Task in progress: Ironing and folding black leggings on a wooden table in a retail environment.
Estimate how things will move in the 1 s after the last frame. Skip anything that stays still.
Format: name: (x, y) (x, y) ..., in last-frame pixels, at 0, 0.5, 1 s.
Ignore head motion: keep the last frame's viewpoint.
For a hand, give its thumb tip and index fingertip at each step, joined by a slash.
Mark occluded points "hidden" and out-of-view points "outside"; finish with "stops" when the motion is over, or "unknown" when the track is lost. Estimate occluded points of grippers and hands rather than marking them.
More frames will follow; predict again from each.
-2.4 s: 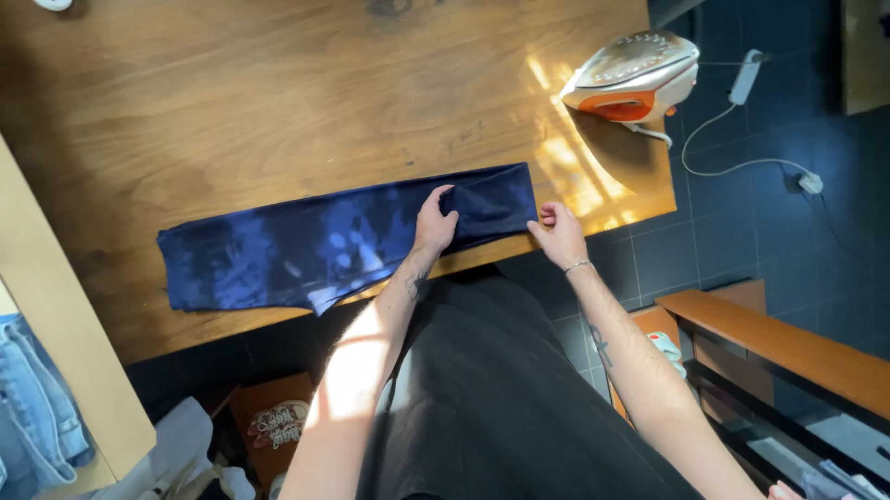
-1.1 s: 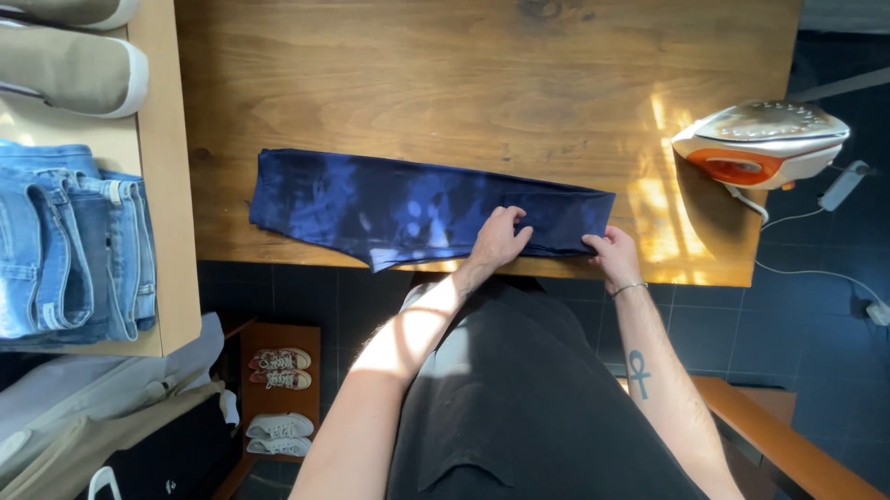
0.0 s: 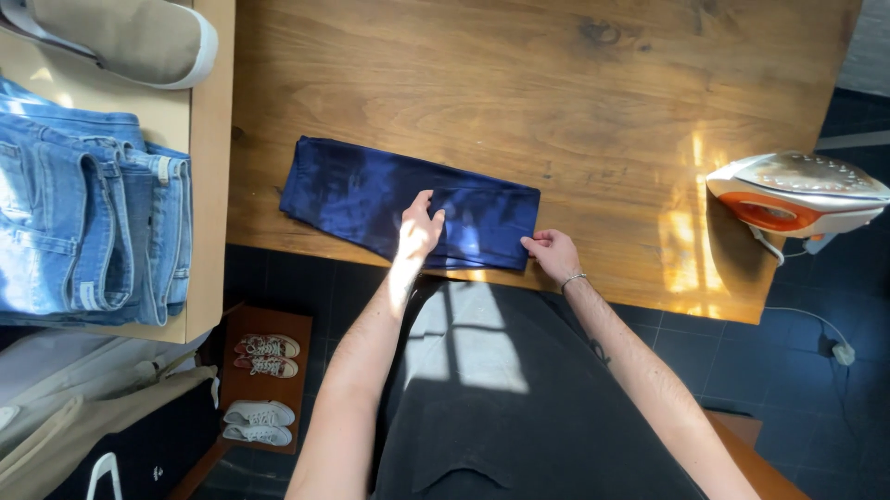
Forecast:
navy blue leggings: (406, 204) (416, 206) (438, 210)
left hand: (439, 212)/(433, 195) (474, 239)/(468, 233) (531, 209)/(518, 197)
right hand: (520, 242)/(533, 240) (524, 234)/(528, 234) (510, 219)/(517, 220)

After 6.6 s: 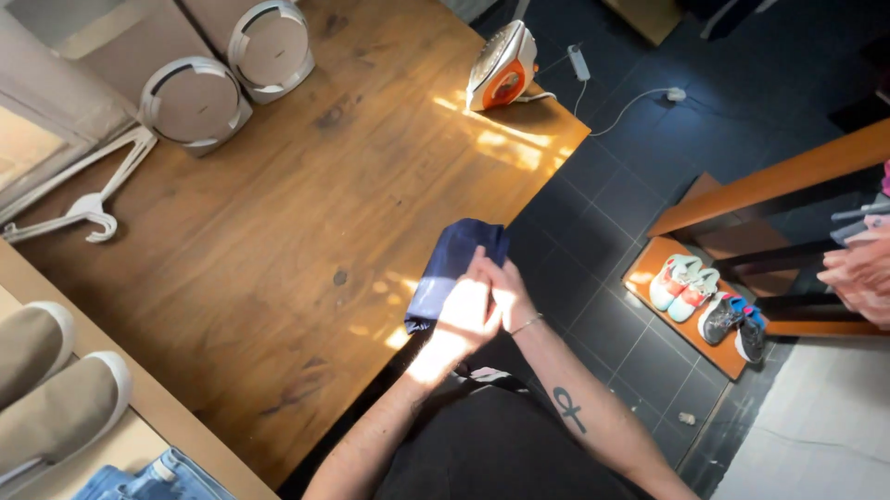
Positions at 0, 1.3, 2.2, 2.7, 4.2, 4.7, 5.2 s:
navy blue leggings: (453, 271) (412, 405) outside outside outside stops
left hand: (501, 297)/(489, 255) (362, 439)/(348, 399) outside outside unknown
right hand: (476, 255)/(475, 258) (450, 338)/(442, 334) outside/(153, 465) outside/(150, 477) (411, 360)/(407, 349) unknown

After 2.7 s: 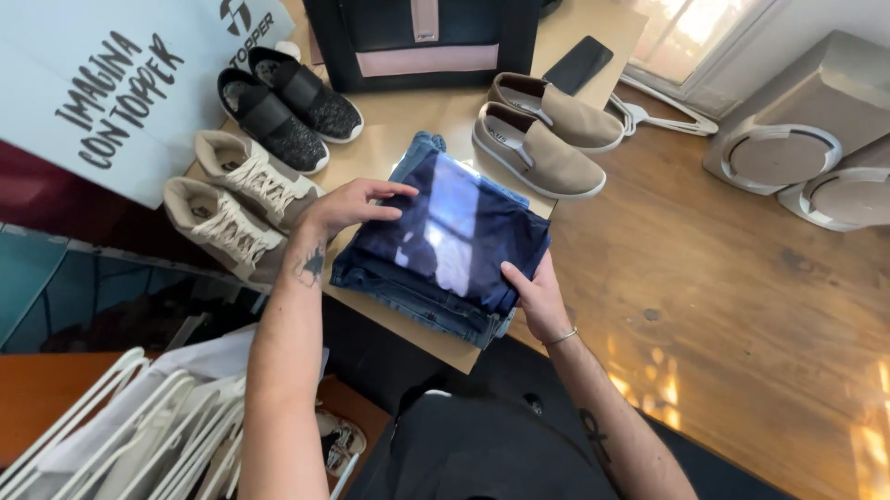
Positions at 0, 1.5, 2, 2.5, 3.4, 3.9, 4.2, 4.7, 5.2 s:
navy blue leggings: (452, 229) (447, 256) stops
black leggings: (246, 494) (246, 494) (246, 494) (246, 494) (246, 494) (246, 494) (246, 494) (259, 492) outside
right hand: (506, 261)/(528, 231) (566, 395)/(569, 387) unknown

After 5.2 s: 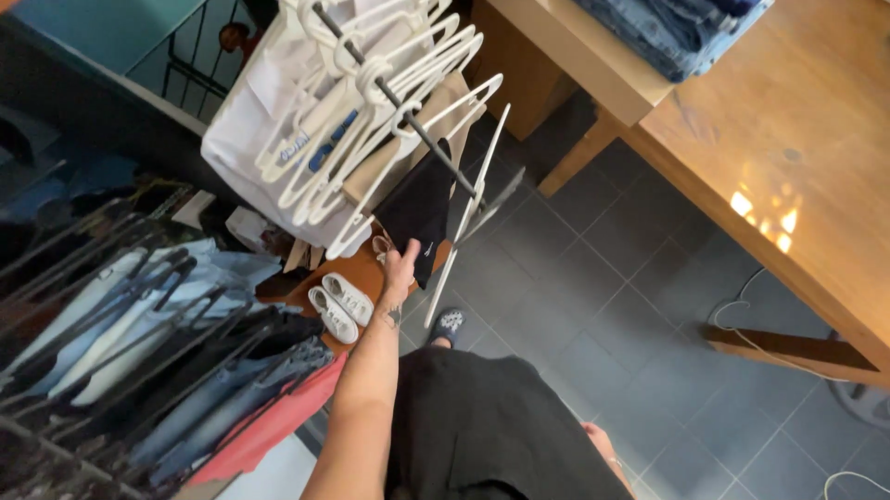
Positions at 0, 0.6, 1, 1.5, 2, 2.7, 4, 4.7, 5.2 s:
black leggings: (420, 211) (411, 229) (410, 235) (440, 249) (442, 242) (409, 217) (412, 361) (580, 397) (710, 398)
white plastic hanger: (410, 153) (410, 153) (410, 153) (410, 153) (410, 153) (395, 144) (422, 317) (566, 375) (713, 361)
left hand: (419, 240)/(414, 249) (413, 276)/(409, 279) (411, 285)/(407, 284) (479, 316)/(475, 305) (366, 319)/(364, 319) (376, 194)/(382, 190) (397, 348)/(398, 368) (586, 366)/(560, 371) (780, 354)/(729, 352)
right hand: (574, 428)/(574, 428) (561, 377)/(565, 374) (535, 364)/(538, 354) (458, 354)/(478, 293) (494, 323)/(488, 308) (524, 377)/(529, 371) (550, 405)/(550, 403) (574, 414)/(575, 405) (723, 454)/(717, 416)

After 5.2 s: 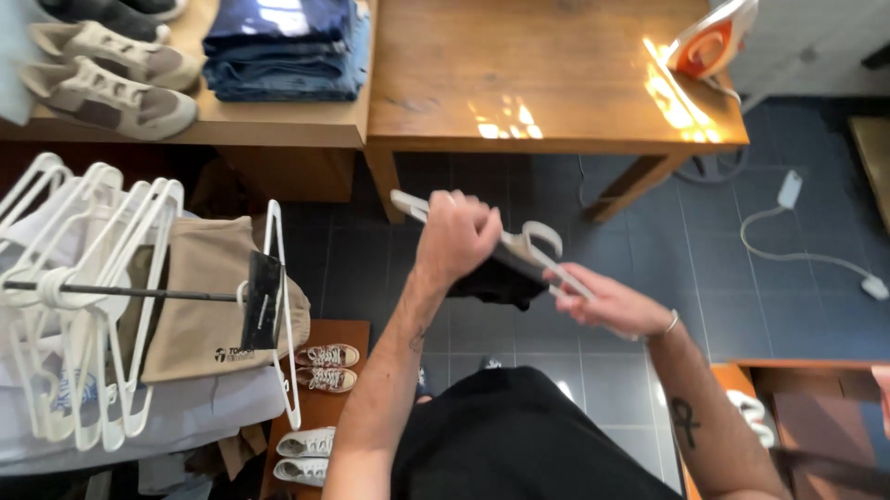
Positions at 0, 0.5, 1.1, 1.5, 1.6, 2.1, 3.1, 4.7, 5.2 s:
black leggings: (498, 278) (496, 217) (567, 229) (579, 241) (581, 231) (548, 108) (575, 14) (518, 88) (528, 41)
white plastic hanger: (512, 247) (592, 183) (628, 208) (691, 225) (696, 219) (687, 111) (689, 91) (677, 137) (654, 145)
left hand: (503, 214)/(484, 238) (697, 391)/(721, 340) (485, 282)/(470, 272) (486, 262)/(501, 253) (488, 260)/(497, 250) (438, 157)/(438, 153) (436, 39)/(424, 30) unknown
right hand: (564, 301)/(548, 279) (603, 267)/(580, 235) (660, 291)/(658, 290) (731, 280)/(729, 294) (732, 267)/(731, 283) (677, 162)/(678, 166) (683, 112)/(684, 121) (676, 155)/(678, 166) (654, 162)/(653, 171)

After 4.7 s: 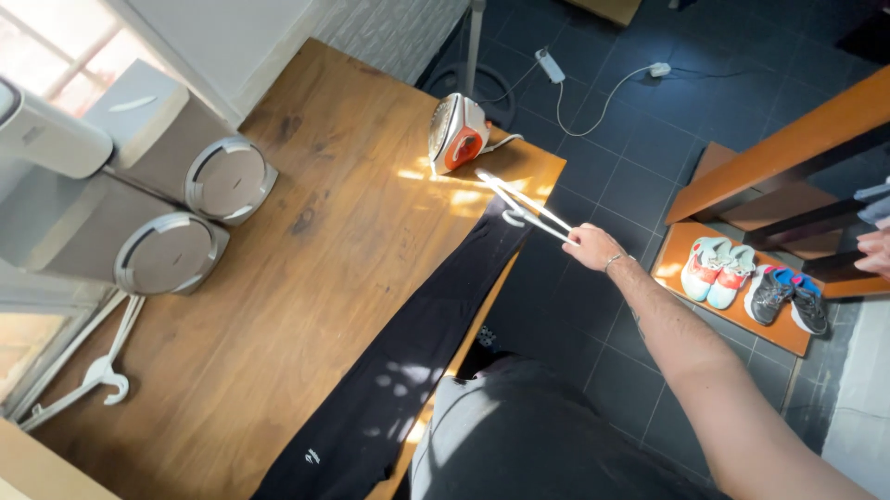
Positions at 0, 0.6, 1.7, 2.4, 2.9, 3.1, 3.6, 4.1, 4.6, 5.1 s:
black leggings: (396, 368) (380, 381) (406, 327) stops
white plastic hanger: (526, 208) (530, 250) (483, 265) (356, 334) (397, 375) (386, 378) (347, 354) (335, 362) (362, 359) (380, 355)
right hand: (563, 246)/(571, 248) (574, 292)/(581, 298) (527, 300)/(527, 309) (421, 345)/(423, 336) (447, 341)/(447, 337) (444, 346)/(445, 347) (425, 340)/(398, 346) (431, 363)/(433, 367) (433, 326)/(430, 334) (445, 329)/(441, 335)

